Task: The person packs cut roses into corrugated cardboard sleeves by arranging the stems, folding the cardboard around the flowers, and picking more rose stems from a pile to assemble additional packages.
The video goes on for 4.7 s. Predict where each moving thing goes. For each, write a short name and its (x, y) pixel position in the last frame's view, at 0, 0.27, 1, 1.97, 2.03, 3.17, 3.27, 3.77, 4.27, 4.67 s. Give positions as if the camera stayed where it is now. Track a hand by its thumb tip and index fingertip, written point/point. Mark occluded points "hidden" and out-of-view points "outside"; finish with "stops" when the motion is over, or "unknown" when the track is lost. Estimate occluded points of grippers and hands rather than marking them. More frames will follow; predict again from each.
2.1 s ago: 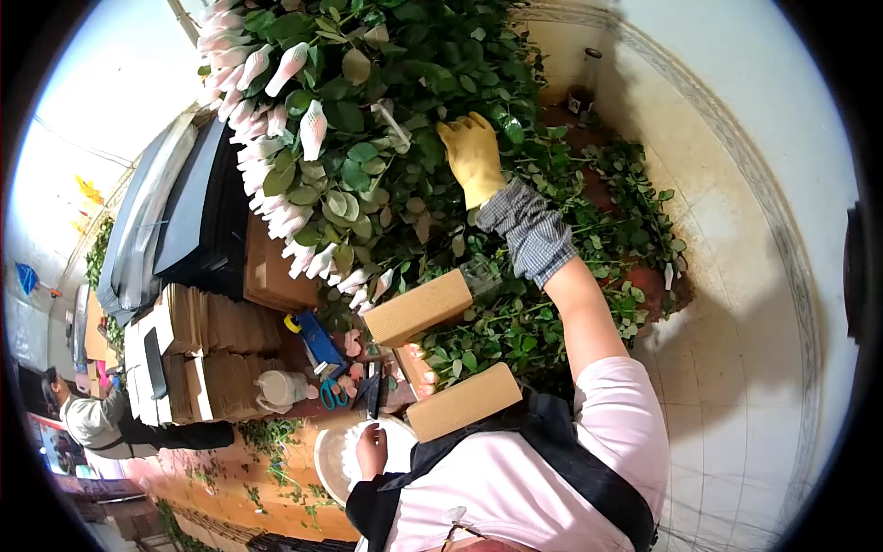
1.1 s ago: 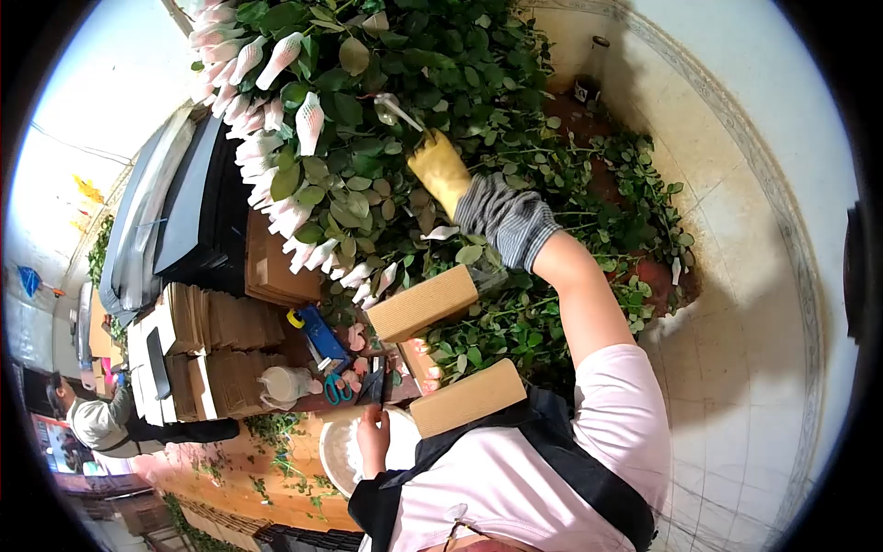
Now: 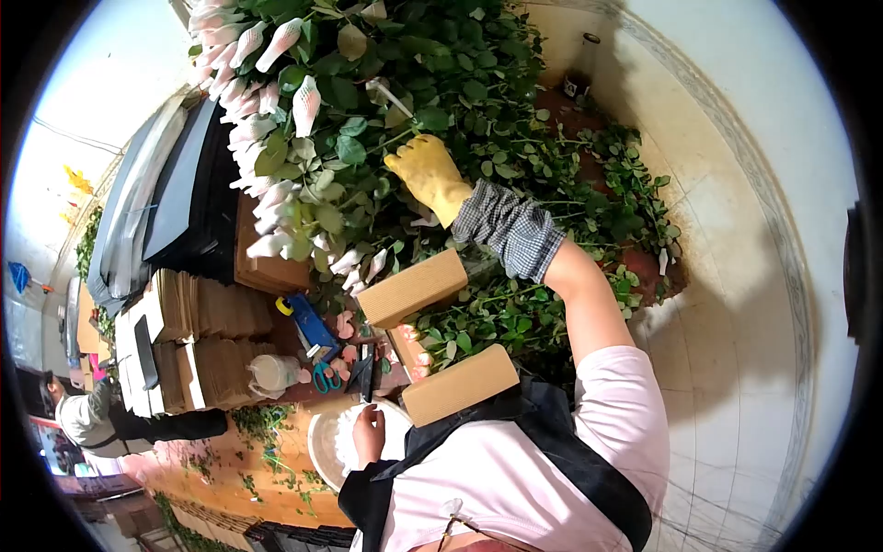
long-stemmed pink rose: (373, 182) (396, 140) (324, 177) (465, 125) (459, 177) (446, 331) (406, 352) (479, 314) (438, 338) (421, 343)
white foam bud net: (269, 246) (286, 197) (198, 277) (365, 137) (353, 198) hidden hidden hidden hidden hidden
left hand: (379, 413)/(374, 408) (374, 396)/(370, 392) (361, 388)/(361, 387) (364, 350)/(367, 346) (363, 350)/(364, 342) (364, 388)/(345, 367) (371, 375)/(356, 353) (387, 362)/(381, 354) (420, 370)/(414, 368) (421, 372)/(417, 373)
right hand: (402, 165)/(398, 162) (433, 127)/(428, 125) (361, 165)/(345, 158) (555, 132)/(542, 109) (548, 171)/(531, 149) (523, 317)/(510, 310) (525, 320)/(514, 309) (546, 299)/(538, 289) (437, 326)/(422, 308) (437, 356)/(433, 340)

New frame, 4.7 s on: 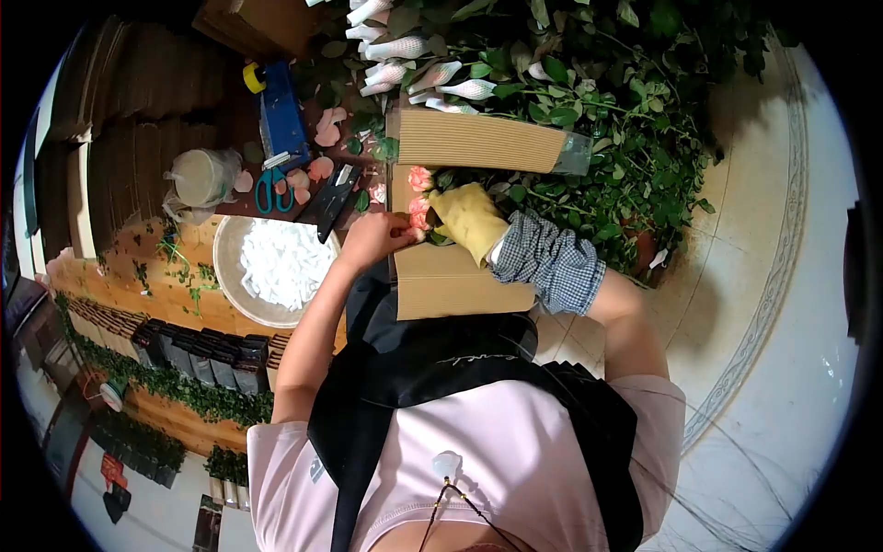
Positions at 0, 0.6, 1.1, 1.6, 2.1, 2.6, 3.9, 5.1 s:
long-stemmed pink rose: (441, 211) (436, 208) (438, 198) (431, 193) (418, 207) (418, 207) (418, 207) hidden
large corrugated cardboard sheet: hidden hidden hidden hidden hidden hidden (205, 2) (533, 72)
left hand: (414, 238)/(406, 234) (377, 220)/(372, 221) (442, 244)/(426, 239) (449, 243)/(431, 230) (471, 252)/(463, 241) (452, 226)/(444, 220) (449, 218)/(445, 217) (392, 205)/(413, 211)
right hand: (438, 223)/(441, 201) (431, 233)/(431, 193) (442, 202)/(443, 183) (440, 189)/(433, 164) (431, 194)/(436, 183) (438, 189)/(446, 179) outside (439, 225)/(436, 220)

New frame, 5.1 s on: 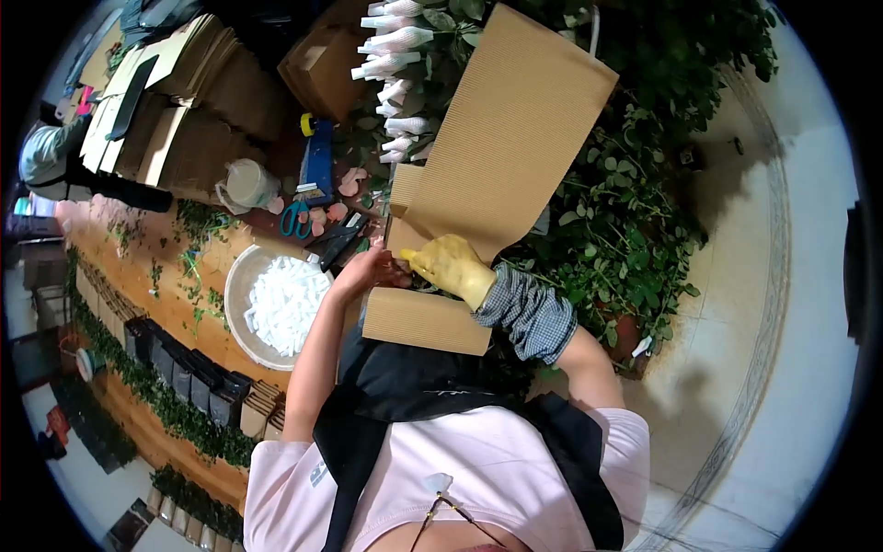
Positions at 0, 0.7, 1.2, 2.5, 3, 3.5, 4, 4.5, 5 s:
large corrugated cardboard sheet: (499, 145) (461, 151) (470, 153) (467, 156) (470, 154) (470, 159) (476, 154) stops
small cardboard strip: hidden hidden hidden (154, 139) (178, 205) (404, 249) (413, 243) (421, 251) (428, 243)
left hand: (384, 246)/(401, 258) (386, 262)/(385, 271) (389, 270)/(379, 272) (173, 159)/(147, 155) (195, 237)/(153, 205) (392, 254)/(381, 258) (400, 255)/(393, 251) (408, 266)/(409, 260) (412, 269)/(410, 263)
right hand: (415, 260)/(414, 258) (412, 281)/(402, 272) (430, 286)/(424, 236) (430, 283)/(419, 235) (430, 280)/(419, 235) (434, 270)/(429, 248) (423, 260)/(411, 231) (474, 271)/(474, 246) (494, 286)/(479, 257)

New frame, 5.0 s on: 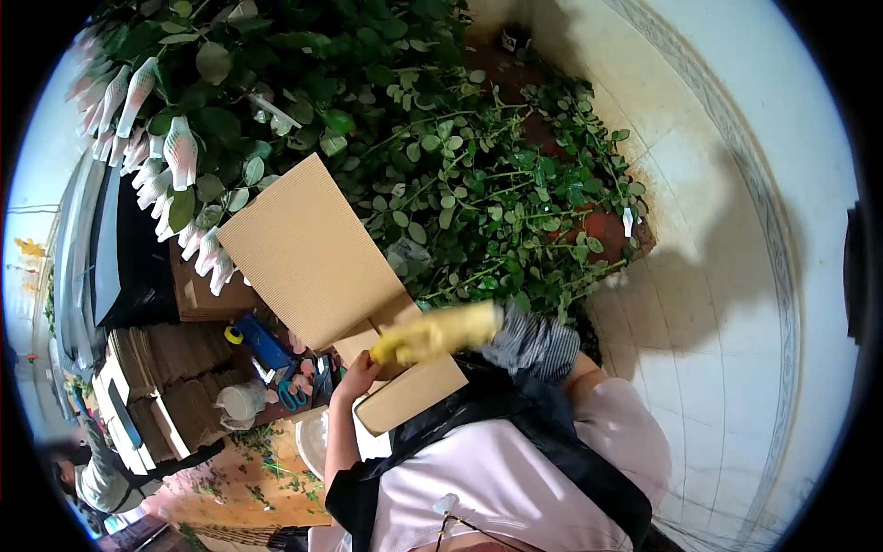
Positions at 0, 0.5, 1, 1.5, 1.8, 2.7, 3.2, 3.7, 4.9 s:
long-stemmed pink rose: hidden (477, 198) (470, 207) (486, 186) (440, 320) (451, 332) (442, 339) (443, 337) hidden
long-stemmed pink rose: hidden hidden hidden hidden hidden (519, 217) (457, 256) (462, 320) hidden
white foam bud net: hidden hidden hidden (393, 192) (343, 356) hidden hidden hidden hidden
white foam bud net: hidden hidden hidden hidden hidden (417, 221) (335, 205) hidden hidden
left hand: (381, 363)/(379, 358) (381, 361)/(379, 356) (380, 360)/(379, 354) (380, 359)/(380, 356) (362, 343)/(375, 352) (389, 378)/(387, 366) (389, 376)/(383, 368) (385, 373)/(375, 362) (378, 373)/(377, 354)
right hand: (405, 352)/(376, 344) (504, 189)/(497, 181) (503, 204)/(490, 194) (546, 207)/(535, 183) (494, 309)/(476, 305) (576, 214)/(575, 205) (548, 270)/(540, 264) (505, 302)/(497, 303) (500, 274)/(487, 273)

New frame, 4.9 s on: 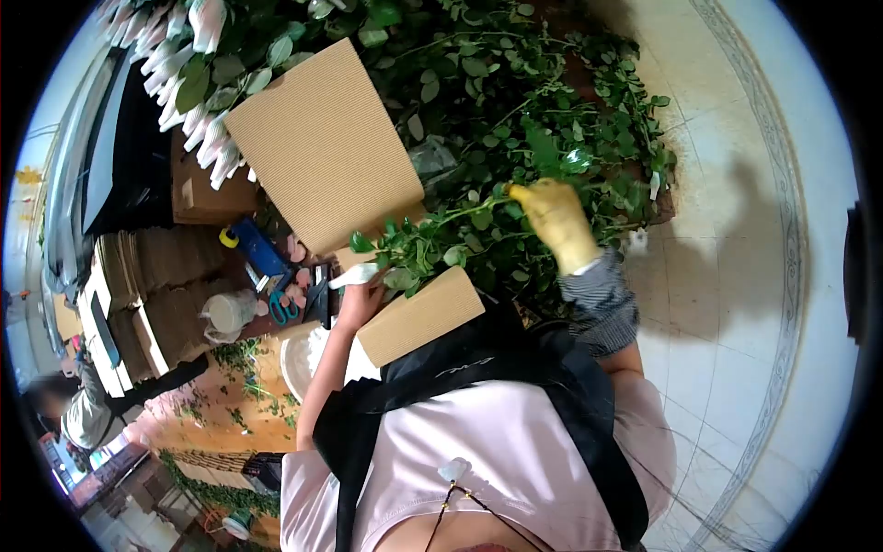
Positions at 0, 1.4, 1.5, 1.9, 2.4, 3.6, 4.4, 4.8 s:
long-stemmed pink rose: (453, 221) (468, 230) (471, 233) (452, 239) stops
long-stemmed pink rose: hidden (556, 85) (513, 125) (448, 225) (453, 217) (407, 223) stops
long-stemmed pink rose: hidden hidden hidden hidden hidden (527, 128) (439, 236) (425, 245)
white foam bud net: (355, 276) (372, 265) (377, 278) hidden hidden hidden hidden hidden
white foam bud net: hidden outside (349, 92) (352, 253) hidden (338, 252) stops
white foam bud net: hidden hidden hidden hidden hidden (416, 109) (356, 272) (348, 284)
left hand: (380, 289)/(382, 268) (381, 285)/(377, 267) (381, 285)/(371, 261) (383, 283)/(365, 258) (380, 283)/(367, 259) (384, 282)/(368, 257) (374, 274)/(366, 258) (376, 288)/(372, 264)
right hand: (530, 198)/(517, 195) (627, 155)/(629, 144) (608, 183)/(613, 175) (501, 226)/(502, 223) (495, 214)/(490, 201) (617, 184)/(613, 167) (493, 221)/(486, 207) (448, 228)/(445, 222)

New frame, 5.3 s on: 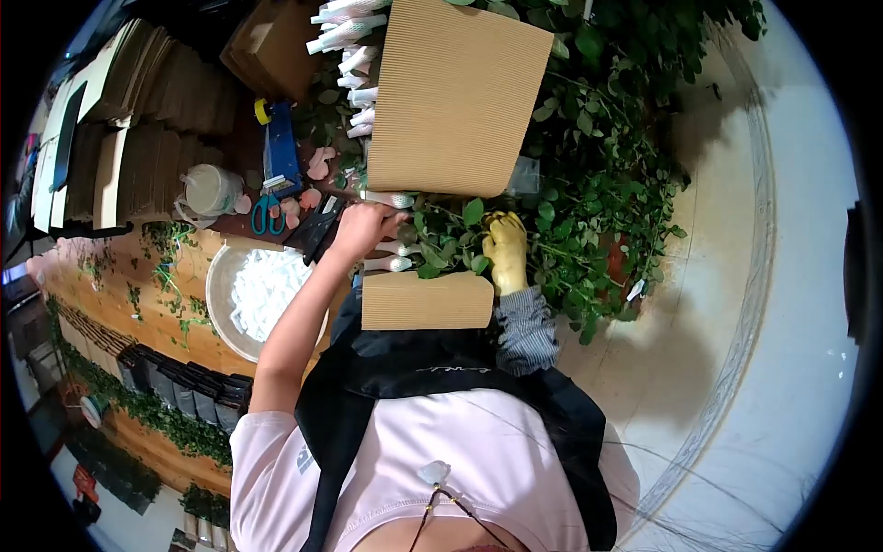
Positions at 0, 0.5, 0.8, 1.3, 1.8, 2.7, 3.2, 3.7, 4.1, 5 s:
long-stemmed pink rose: (466, 259) (466, 259) (447, 261) (421, 264) (420, 267) (416, 261) stops
long-stemmed pink rose: (466, 244) (466, 244) (445, 244) (416, 244) (419, 244) (416, 241) (416, 241) (416, 241) (416, 241) (412, 250)
long-stemmed pink rose: (452, 239) (452, 239) (452, 239) (452, 239) (452, 239) (426, 225) (429, 225) (441, 225) (445, 220) (424, 237)
long-stemmed pink rose: (466, 208) (466, 208) (466, 208) (466, 208) (466, 208) (466, 208) (435, 200) (422, 204) (433, 201) (426, 206)
long-stemmed pink rose: (472, 226) (470, 224) (454, 222) hidden hidden hidden hidden hidden hidden hidden
white foam bud net: (389, 264) (389, 264) (389, 264) (392, 258) (358, 245) hidden hidden hidden hidden hidden
white foam bud net: (389, 199) (389, 199) (389, 199) (389, 199) (389, 199) (389, 199) (393, 204) (318, 212) hidden hidden
white foam bud net: (395, 226) (396, 212) (395, 208) (395, 208) (395, 208) (395, 208) (395, 208) (395, 208) (374, 204) hidden
left hand: (404, 221)/(391, 220) (381, 229)/(373, 206) (372, 243)/(368, 246) (383, 260)/(377, 256) (326, 243)/(329, 248) (382, 217)/(367, 223) (370, 220)/(361, 214) (320, 213)/(320, 215) (356, 219)/(356, 217) (371, 241)/(371, 246)
right hand: (490, 233)/(489, 227) (489, 239)/(491, 223) (412, 256)/(394, 231) (412, 243)/(415, 246) (413, 257)/(415, 245) (419, 231)/(428, 228) (430, 221)/(433, 217) (422, 210)/(432, 211) (425, 209)/(435, 210) (404, 253)/(406, 225)

